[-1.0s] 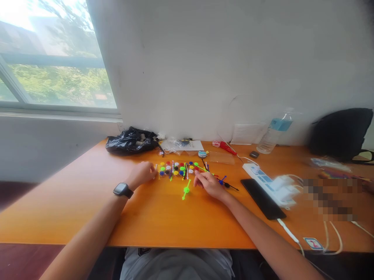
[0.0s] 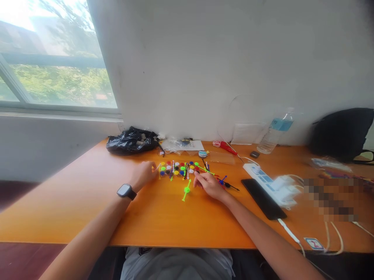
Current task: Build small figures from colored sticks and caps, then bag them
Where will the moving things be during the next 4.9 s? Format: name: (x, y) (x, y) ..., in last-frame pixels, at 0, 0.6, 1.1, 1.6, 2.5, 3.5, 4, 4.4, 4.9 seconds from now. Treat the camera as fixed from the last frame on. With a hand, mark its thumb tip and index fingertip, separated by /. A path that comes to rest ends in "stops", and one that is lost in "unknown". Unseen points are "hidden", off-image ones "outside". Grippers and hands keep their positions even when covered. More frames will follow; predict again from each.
green stick with green cap: (186, 190) (187, 190) (187, 190) (197, 188) hidden hidden hidden hidden hidden
white stick with white cap: (158, 167) (158, 164) (177, 177) (178, 175) (184, 182) (183, 186) (184, 185) (185, 187) (185, 189)
left hand: (157, 170)/(155, 170) (157, 165)/(157, 166) (178, 174)/(175, 177) (181, 174)/(177, 181) unknown
right hand: (194, 172)/(196, 189) (192, 177)/(194, 186) (192, 190)/(192, 192) (199, 189)/(204, 190) (185, 189)/(188, 191) stops

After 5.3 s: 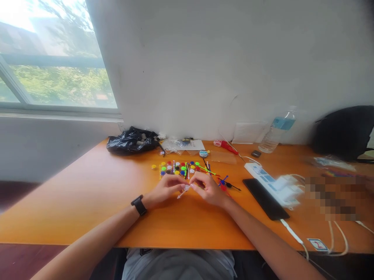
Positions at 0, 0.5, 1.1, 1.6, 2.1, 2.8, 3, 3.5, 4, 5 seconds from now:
green stick with green cap: hidden (199, 188) (199, 188) (199, 188) (199, 188) (199, 188) (200, 188) (200, 190) (196, 185) (192, 184)
white stick with white cap: (186, 188) (186, 184) (185, 184) (187, 180) (185, 177) (182, 182) (181, 186) (182, 186) (184, 186) (186, 186)
left hand: (189, 188)/(190, 188) (184, 186)/(183, 180) (185, 185)/(183, 182) (188, 182)/(188, 180) (187, 179)/(185, 176) (182, 182)/(183, 182) (182, 184)/(184, 187) (180, 184)/(186, 186) (183, 187)/(184, 189) (184, 188)/(190, 184)
right hand: (191, 185)/(192, 187) (195, 180)/(191, 168) (203, 170)/(207, 191) (204, 167)/(208, 187) (205, 166)/(210, 186) (199, 169)/(207, 183) (195, 176)/(202, 182) (198, 184)/(200, 184) (198, 187)/(198, 185) (193, 188)/(194, 188)

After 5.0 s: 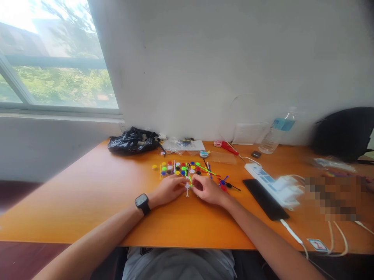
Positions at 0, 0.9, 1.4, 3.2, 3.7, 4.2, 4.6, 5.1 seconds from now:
yellow stick: (161, 171) (161, 171) (161, 171) (187, 175) (185, 183) (183, 181) (181, 179) (179, 178)
left hand: (184, 188)/(190, 184) (157, 165)/(160, 163) (154, 164)/(157, 166) (187, 185)/(188, 186) (187, 187)/(188, 191) unknown
right hand: (194, 188)/(195, 188) (190, 188)/(185, 183) (190, 187)/(187, 182) (193, 180)/(188, 175) (191, 182)/(192, 185) (192, 180)/(196, 185) (194, 175)/(196, 183) (197, 172)/(194, 181)

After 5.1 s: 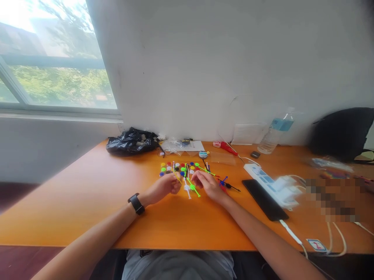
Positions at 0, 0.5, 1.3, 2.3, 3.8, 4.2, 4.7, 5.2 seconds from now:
left hand: (180, 177)/(176, 183) (179, 177)/(176, 183) (180, 178)/(178, 184) (185, 189)/(177, 191) (185, 187)/(180, 191) (184, 183)/(178, 189) (183, 182)/(179, 188) (187, 187)/(186, 180)
right hand: (196, 172)/(194, 182) (196, 172)/(194, 183) (196, 173)/(193, 184) (192, 179)/(190, 185) (187, 188)/(190, 189) (187, 188)/(190, 188) (189, 184)/(191, 186) (190, 182)/(192, 185)

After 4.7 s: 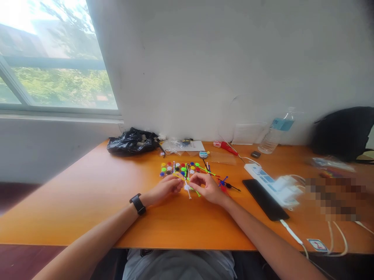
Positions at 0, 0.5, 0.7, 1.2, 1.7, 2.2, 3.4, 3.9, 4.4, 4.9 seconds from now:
left hand: (183, 182)/(179, 188) (187, 187)/(186, 180) (188, 187)/(185, 182) (189, 187)/(188, 180) (187, 185)/(187, 181) (186, 184)/(186, 180) (183, 182)/(185, 180) (183, 181)/(182, 178) stops
right hand: (189, 184)/(191, 186) (190, 182)/(192, 185) (190, 182)/(192, 185) (189, 184)/(192, 187) (190, 183)/(194, 186) (190, 184)/(193, 186) (191, 180)/(193, 182) (194, 182)/(192, 169) (200, 173)/(201, 192) (197, 172)/(200, 189)

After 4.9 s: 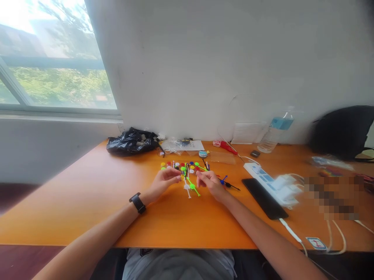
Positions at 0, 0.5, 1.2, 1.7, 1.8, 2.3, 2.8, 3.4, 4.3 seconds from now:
green stick with green cap: (192, 187) (192, 187) (192, 187) (193, 191) (193, 194) (191, 195) (188, 196) stops
white stick with white cap: (187, 187) (187, 187) (187, 188) (187, 195) (186, 198) (185, 203) (184, 201) (183, 197) (181, 195)
yellow stick: (182, 177) (181, 177) (179, 180) (184, 184) (183, 187) (184, 190) (185, 193) (189, 192) (184, 190)
bunch of blue, red and black stick figures: (225, 184) (225, 184) (225, 184) (225, 184) (225, 184) (225, 184) (225, 184) (221, 187) (193, 191)
left hand: (183, 178)/(181, 176) (181, 176)/(180, 173) (182, 178)/(181, 179) (183, 180)/(176, 188) (183, 181)/(177, 188) (187, 189)/(189, 188) (187, 208)/(193, 193) (187, 200)/(193, 199) (188, 198)/(191, 188)
right hand: (196, 171)/(199, 189) (193, 175)/(197, 187) (187, 190)/(186, 191) (189, 195)/(191, 195) (188, 198)/(190, 198) (187, 196)/(189, 196) (215, 168)/(224, 170) (220, 195)/(218, 186) (193, 201)/(190, 187)

